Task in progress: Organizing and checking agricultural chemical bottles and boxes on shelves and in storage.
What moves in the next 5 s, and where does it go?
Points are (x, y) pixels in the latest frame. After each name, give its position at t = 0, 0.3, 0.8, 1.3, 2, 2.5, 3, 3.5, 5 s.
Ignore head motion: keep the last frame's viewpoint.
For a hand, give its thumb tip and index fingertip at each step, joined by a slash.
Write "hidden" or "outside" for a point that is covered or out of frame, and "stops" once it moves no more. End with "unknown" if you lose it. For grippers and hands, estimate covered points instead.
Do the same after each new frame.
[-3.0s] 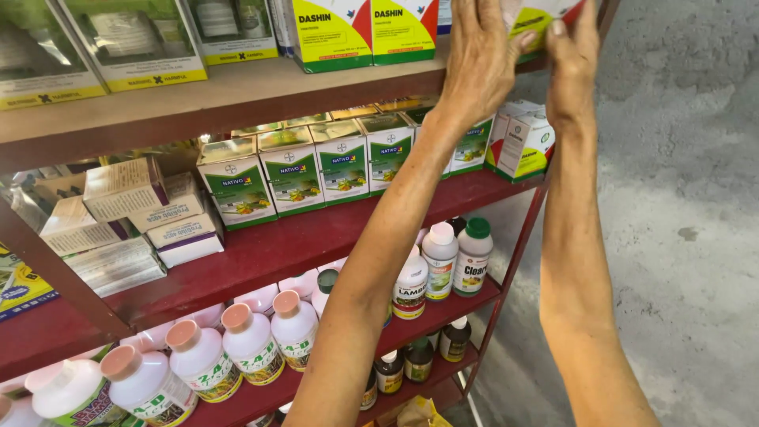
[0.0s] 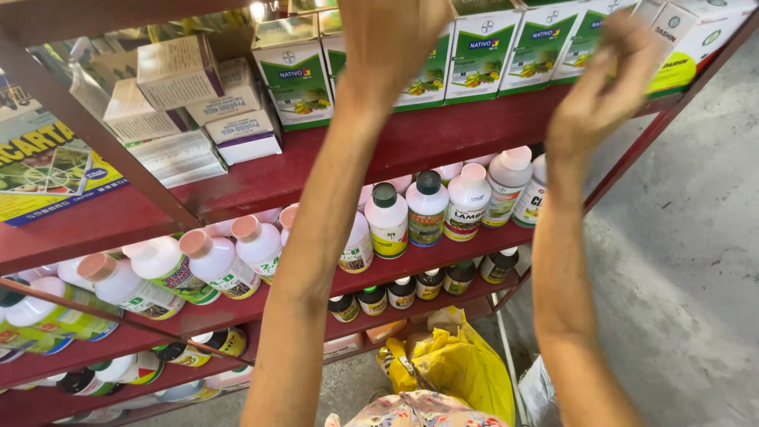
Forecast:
green and white Nativo box: (293, 77) (293, 77) (293, 77) (269, 68) (266, 96) (407, 87) (419, 75) (489, 74) (553, 62)
right hand: (606, 44)/(614, 19) (482, 126)/(475, 110) (448, 131)/(443, 104) (286, 96)/(268, 58) (272, 128)/(274, 102) (396, 98)/(416, 43) (425, 113)/(454, 67) (476, 119)/(514, 72) (534, 117)/(573, 82)

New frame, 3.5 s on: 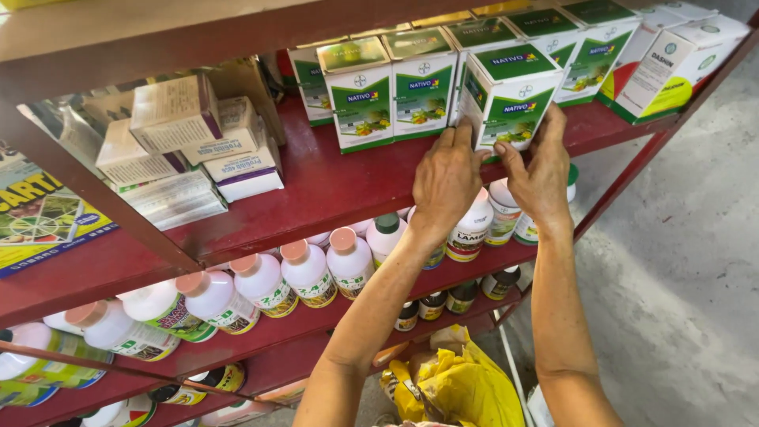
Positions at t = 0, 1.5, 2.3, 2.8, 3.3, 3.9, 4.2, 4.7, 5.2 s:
green and white Nativo box: (510, 97) (604, 73) stops
green and white Nativo box: (358, 95) (358, 95) (345, 101) (376, 109) (296, 121) (319, 124) (487, 109) (568, 86) (556, 77)
left hand: (485, 153)/(466, 121) (498, 140)/(506, 107) (346, 143)/(294, 95) (373, 152)/(313, 103) (330, 151)/(254, 149) (351, 162)/(283, 145) (493, 152)/(426, 114) (543, 130)/(520, 99) (529, 137)/(506, 97)
right hand: (500, 143)/(539, 96) (564, 140)/(601, 104) (340, 141)/(344, 119) (370, 167)/(431, 110) (381, 187)/(384, 137) (369, 185)/(395, 116) (469, 165)/(541, 118) (537, 132)/(600, 109) (533, 131)/(568, 127)

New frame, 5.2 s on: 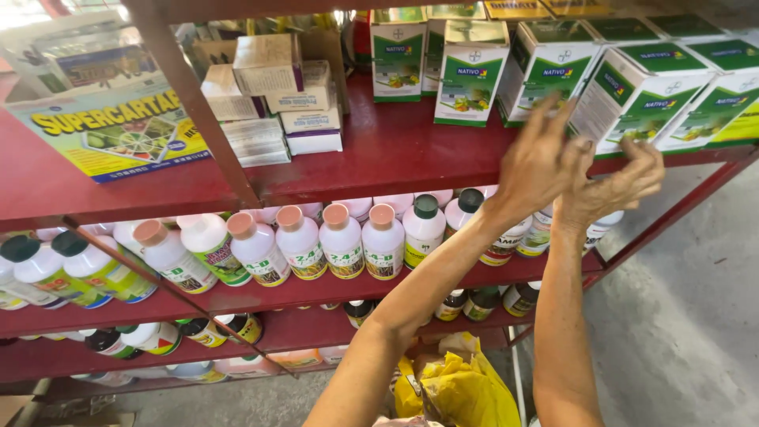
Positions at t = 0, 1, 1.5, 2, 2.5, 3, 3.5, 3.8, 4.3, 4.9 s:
green and white Nativo box: (471, 74) (450, 60) (511, 86) (551, 86) (574, 90) stops
green and white Nativo box: (397, 53) (397, 53) (397, 53) (397, 53) (397, 53) (371, 51) (385, 47) (413, 53) (488, 92) (496, 87)
left hand: (583, 144)/(566, 99) (436, 90)/(418, 77) (485, 130)/(472, 113) (509, 132)/(498, 114) (451, 109)/(450, 77) (384, 110)/(344, 66) (378, 93)/(353, 54) (393, 85)/(380, 63) (471, 144)/(444, 80) (475, 139)/(444, 77)
right hand: (588, 139)/(627, 141) (457, 115)/(496, 70) (485, 130)/(554, 100) (516, 122)/(560, 109) (491, 133)/(520, 106) (371, 67)/(379, 12) (382, 85)/(391, 57) (420, 81)/(422, 48) (468, 142)/(492, 109) (477, 145)/(492, 113)

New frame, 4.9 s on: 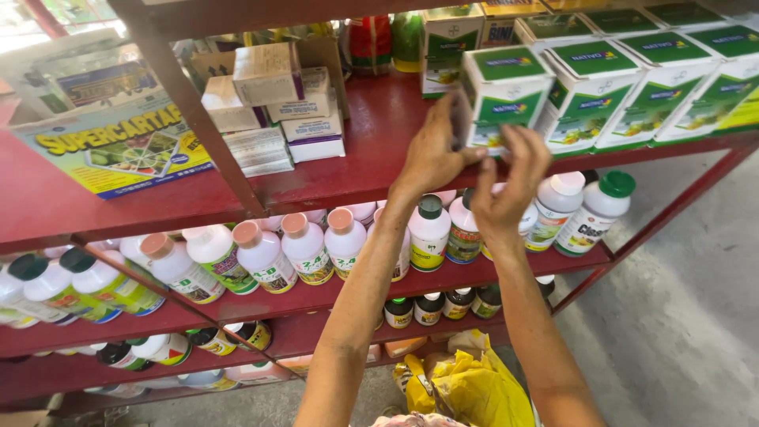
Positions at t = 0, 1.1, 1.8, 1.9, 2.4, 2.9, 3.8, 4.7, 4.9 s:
green and white Nativo box: (504, 97) (523, 101) (523, 101) (523, 101) (523, 101) (510, 107) (503, 104) (498, 110) (503, 110)
green and white Nativo box: (451, 50) (472, 36) (472, 38) (442, 45) (411, 84) (395, 87) (466, 48) (470, 59) (477, 57)
left hand: (482, 149)/(449, 86) (464, 38)/(446, 13) (471, 65)/(428, 5) (454, 60)/(401, 9) (425, 119)/(362, 74) (412, 129)/(354, 85) (451, 95)/(420, 44) (453, 113)/(436, 50) (458, 115)/(435, 56)
right hand: (486, 157)/(503, 126) (493, 161)/(513, 124) (498, 161)/(518, 126) (497, 162)/(518, 128) (494, 162)/(536, 119) (476, 140)/(507, 104) (474, 139)/(511, 99) (468, 144)/(494, 91) (467, 147)/(491, 98)

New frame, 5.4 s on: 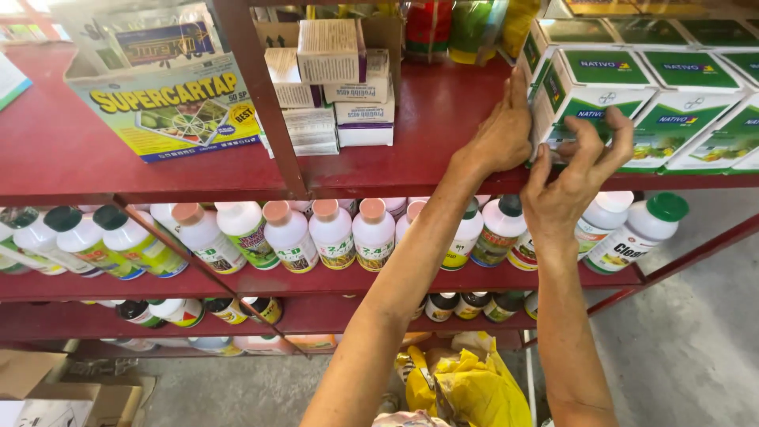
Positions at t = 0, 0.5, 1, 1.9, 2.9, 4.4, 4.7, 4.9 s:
green and white Nativo box: (589, 104) (564, 121) (564, 121) (564, 121) (564, 121) hidden hidden hidden
open Supercartap carton of sachets: (168, 107) (168, 107) (168, 107) (168, 107) (168, 107) (134, 99) (135, 98) (153, 101)
left hand: (536, 138)/(509, 65) (514, 151)/(526, 85) (271, 212)/(272, 191) (278, 154)/(235, 115) (276, 153)/(231, 118) (85, 108)/outside (70, 105)/(1, 64) (83, 108)/(4, 58)
right hand: (550, 146)/(577, 120) (549, 185)/(576, 159) (418, 182)/(442, 135) (351, 130)/(374, 77) (306, 81)/(325, 32) (343, 67)/(351, 51) (251, 107)/(260, 90) (146, 128)/(150, 108)

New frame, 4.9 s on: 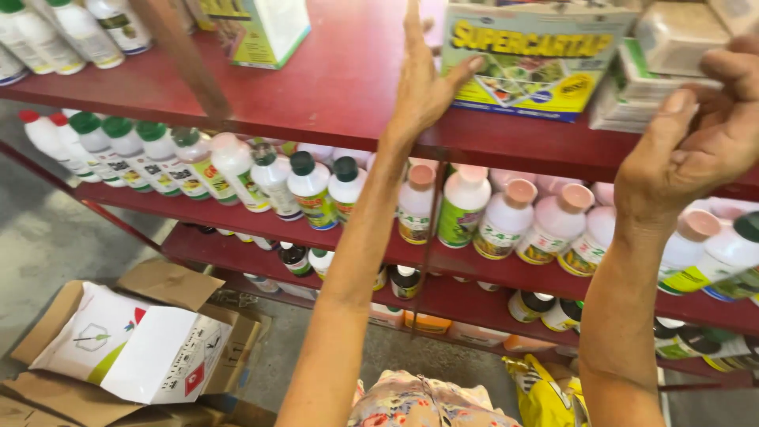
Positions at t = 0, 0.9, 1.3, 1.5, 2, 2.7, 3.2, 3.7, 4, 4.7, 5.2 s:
open Supercartap carton of sachets: (530, 62) (396, 51) (388, 52) (389, 62) (366, 59) (355, 60) (355, 60) (355, 60) (355, 60) (336, 59) (238, 52)
open green, yellow and white carton: (259, 30) (259, 30) (259, 30) (259, 30) (259, 30) (288, 38) (315, 12) outside outside (219, 0) (219, 0)
left hand: (477, 60)/outside (414, 79)/(336, 55) (413, 96)/(313, 50) (408, 100)/(313, 51) (375, 121)/(295, 54) (234, 42)/(227, 29) outside outside outside (249, 39)/(243, 32) (233, 72)/(234, 40)
right hand: (688, 92)/(712, 67) (606, 118)/(623, 88) (599, 123)/(601, 99) (535, 122)/(534, 92) (365, 99)/(361, 63) (251, 55)/(262, 11) (299, 33)/(321, 10) (277, 35)/outside (265, 3)/outside (323, 73)/(345, 29) (246, 31)/(254, 16)

